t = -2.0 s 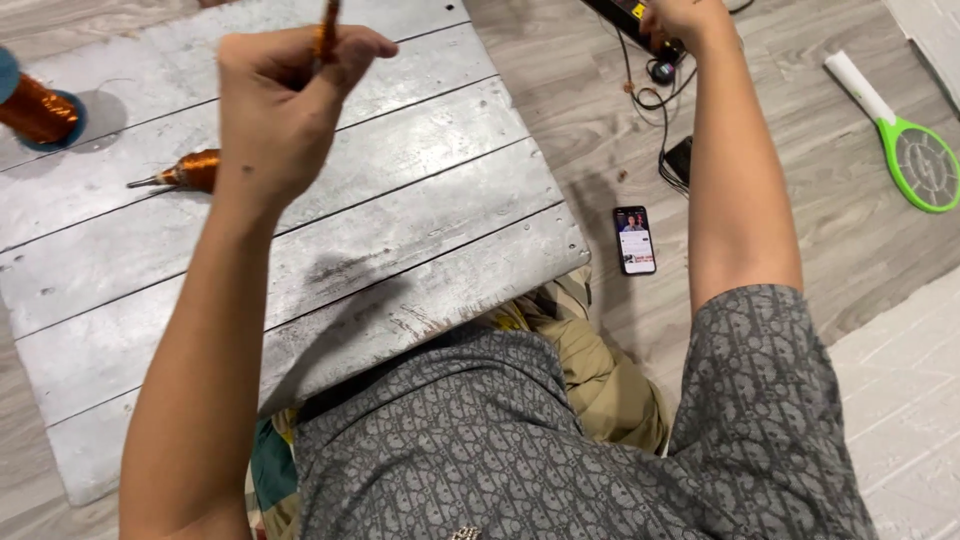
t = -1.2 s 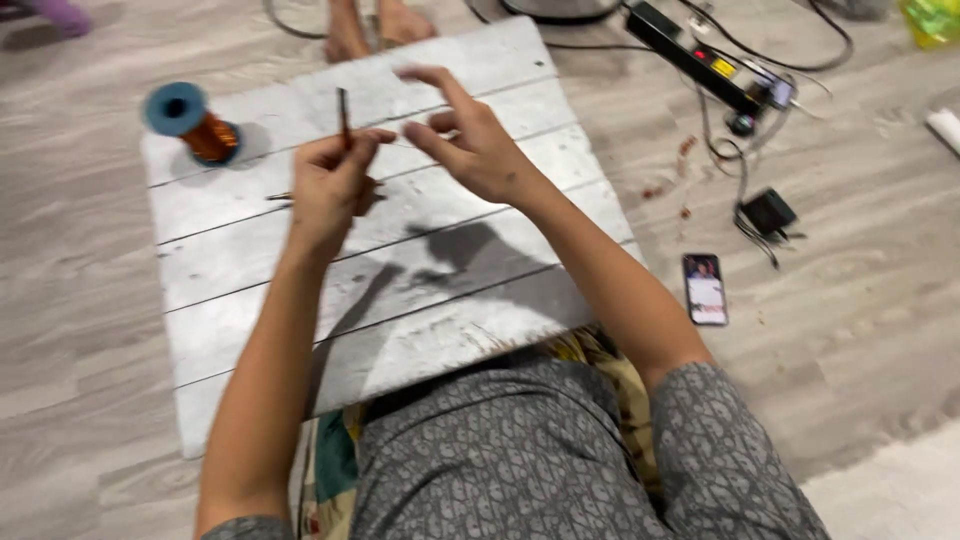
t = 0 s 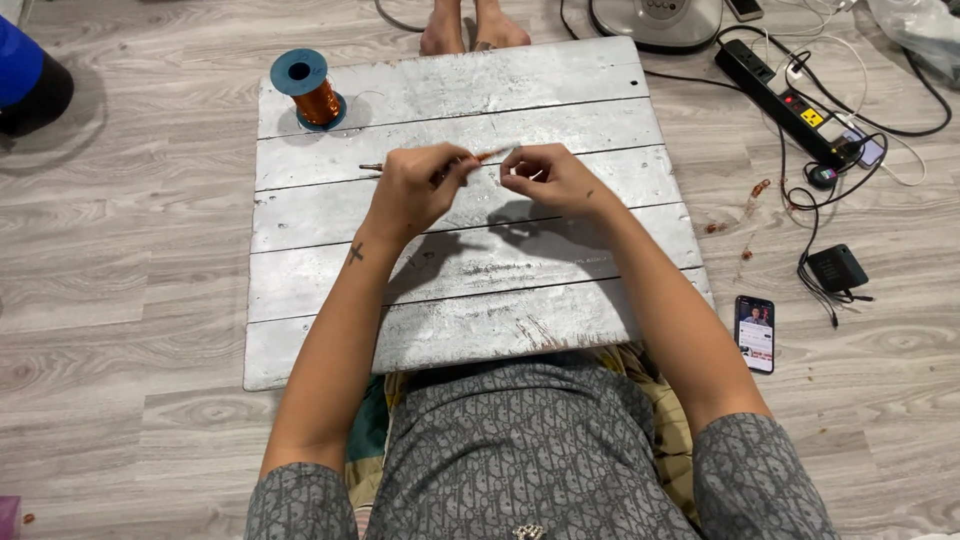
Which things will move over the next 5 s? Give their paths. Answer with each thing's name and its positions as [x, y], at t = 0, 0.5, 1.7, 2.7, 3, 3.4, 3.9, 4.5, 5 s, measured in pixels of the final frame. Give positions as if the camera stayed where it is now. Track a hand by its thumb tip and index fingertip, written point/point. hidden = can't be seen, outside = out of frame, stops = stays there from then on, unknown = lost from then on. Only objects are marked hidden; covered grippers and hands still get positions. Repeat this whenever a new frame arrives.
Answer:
thin screwdriver wrapped in copper wire: [475, 159] [471, 164] [463, 145] [483, 170] [501, 201] [477, 152] [498, 189] [500, 171] [488, 172]
left hand: [475, 161]/[471, 162] [472, 172]/[467, 175] [463, 145]/[463, 167] [476, 181]/[480, 184] [493, 204]/[489, 215] [468, 159]/[470, 183] [492, 194]/[488, 206] [498, 175]/[493, 195] [485, 174]/[481, 190]
right hand: [505, 180]/[505, 181] [511, 177]/[510, 175] [500, 180]/[502, 186] [512, 169]/[517, 172] [518, 167]/[520, 166] [511, 172]/[512, 172] [521, 169]/[524, 172] [526, 168]/[525, 171] [519, 178]/[521, 180]

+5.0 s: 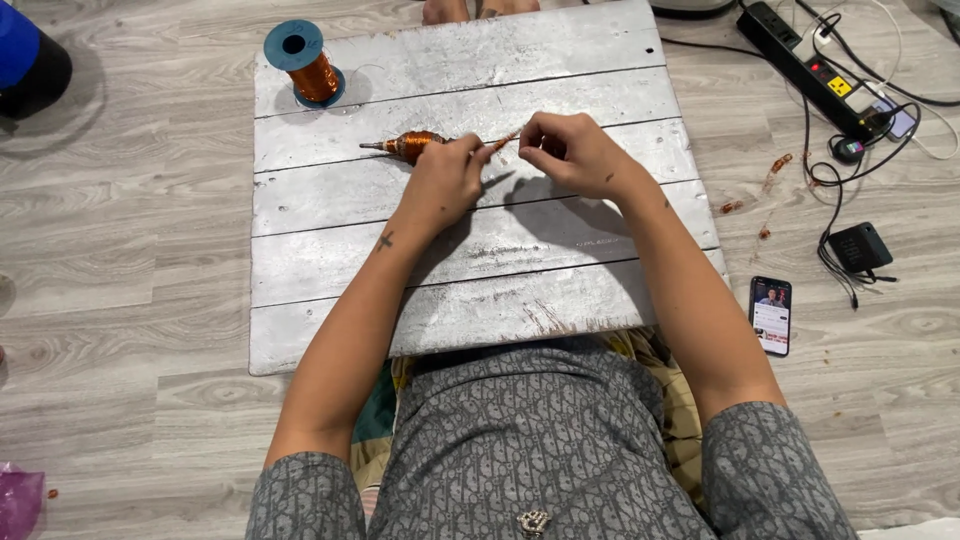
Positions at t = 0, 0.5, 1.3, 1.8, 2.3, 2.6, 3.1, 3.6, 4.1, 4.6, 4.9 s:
thin screwdriver wrapped in copper wire: [492, 148] [511, 188] [485, 145] [502, 177] [486, 149] [479, 138] [506, 179] [489, 150] [489, 154] [497, 178] [484, 151]
left hand: [489, 150]/[485, 168] [506, 177]/[501, 204] [488, 158]/[480, 158] [495, 179]/[485, 180] [480, 153]/[472, 168] [474, 139]/[472, 160] [501, 181]/[500, 187] [482, 153]/[479, 160] [484, 167]/[483, 170] [490, 176]/[489, 190] [477, 157]/[478, 165]

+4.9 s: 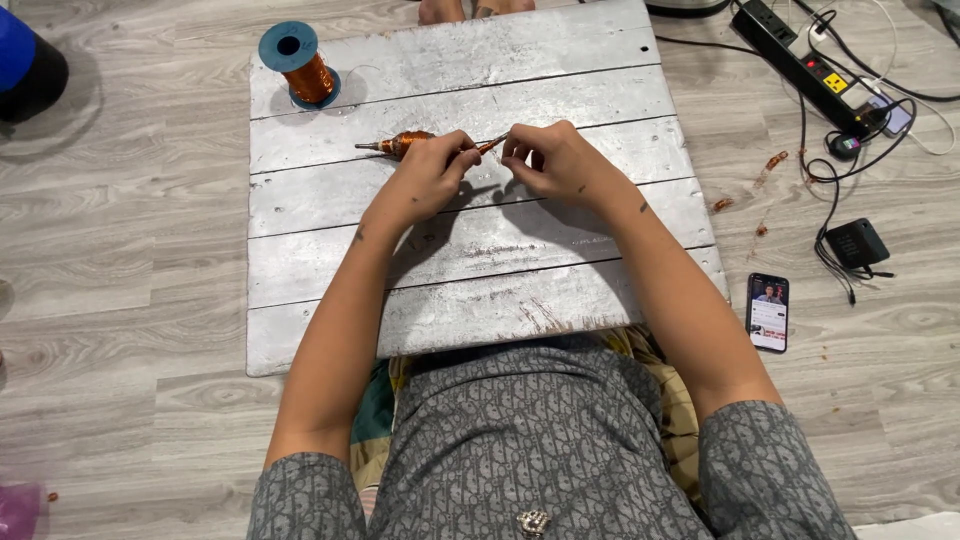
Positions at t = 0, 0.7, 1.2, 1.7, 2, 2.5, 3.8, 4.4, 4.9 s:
thin screwdriver wrapped in copper wire: [482, 148] [496, 167] [483, 159] [487, 159] [501, 183] [479, 148] [488, 151] [505, 183] [485, 166]
left hand: [474, 154]/[476, 163] [486, 167]/[488, 177] [473, 160]/[475, 180] [481, 167]/[484, 172] [495, 188]/[496, 191] [475, 157]/[475, 167] [484, 158]/[483, 156] [499, 181]/[496, 195] [487, 168]/[486, 170]

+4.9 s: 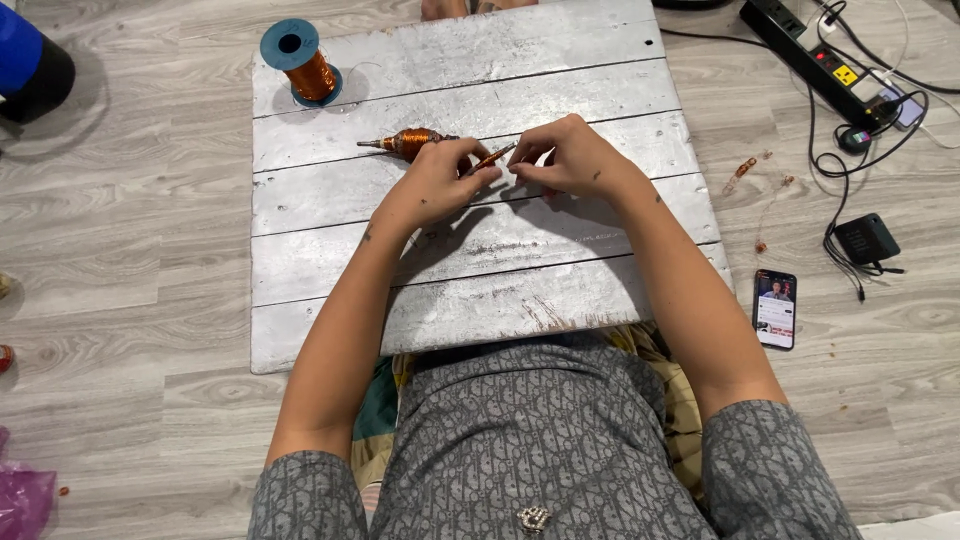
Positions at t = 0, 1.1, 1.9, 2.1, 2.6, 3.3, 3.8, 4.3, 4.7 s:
thin screwdriver wrapped in copper wire: [486, 162] [494, 169] [487, 149] [491, 158] [505, 189] [497, 169] [495, 157] [502, 171] [497, 146]
left hand: [488, 164]/[487, 166] [499, 178]/[494, 176] [483, 159]/[481, 166] [487, 167]/[493, 176] [496, 189]/[502, 206] [495, 181]/[493, 179] [485, 161]/[487, 168] [496, 175]/[499, 177] [491, 151]/[489, 161]
right hand: [518, 174]/[516, 174] [521, 157]/[514, 156] [515, 161]/[513, 160] [516, 158]/[512, 162] [520, 161]/[522, 160] [527, 156]/[525, 154] [523, 167]/[524, 164] [529, 154]/[531, 152] [525, 157]/[524, 153]

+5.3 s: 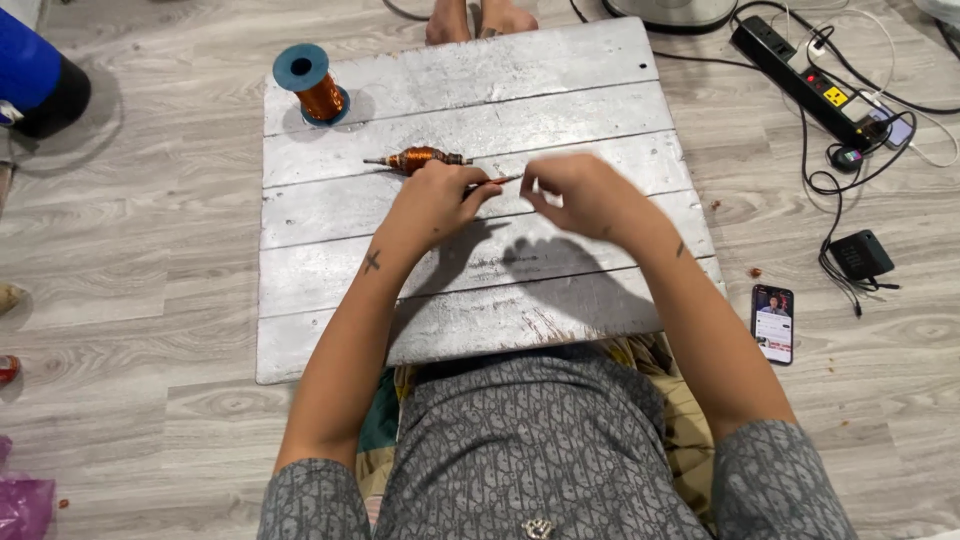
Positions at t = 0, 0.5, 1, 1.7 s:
thin screwdriver wrapped in copper wire: [495, 181] [508, 238] [524, 267] [504, 215]
left hand: [495, 185]/[489, 191] [504, 248]/[500, 249] [520, 266]/[514, 274] [509, 220]/[499, 227]
right hand: [538, 197]/[528, 185] [539, 225]/[541, 222] [544, 231]/[542, 232] [535, 237]/[534, 234]

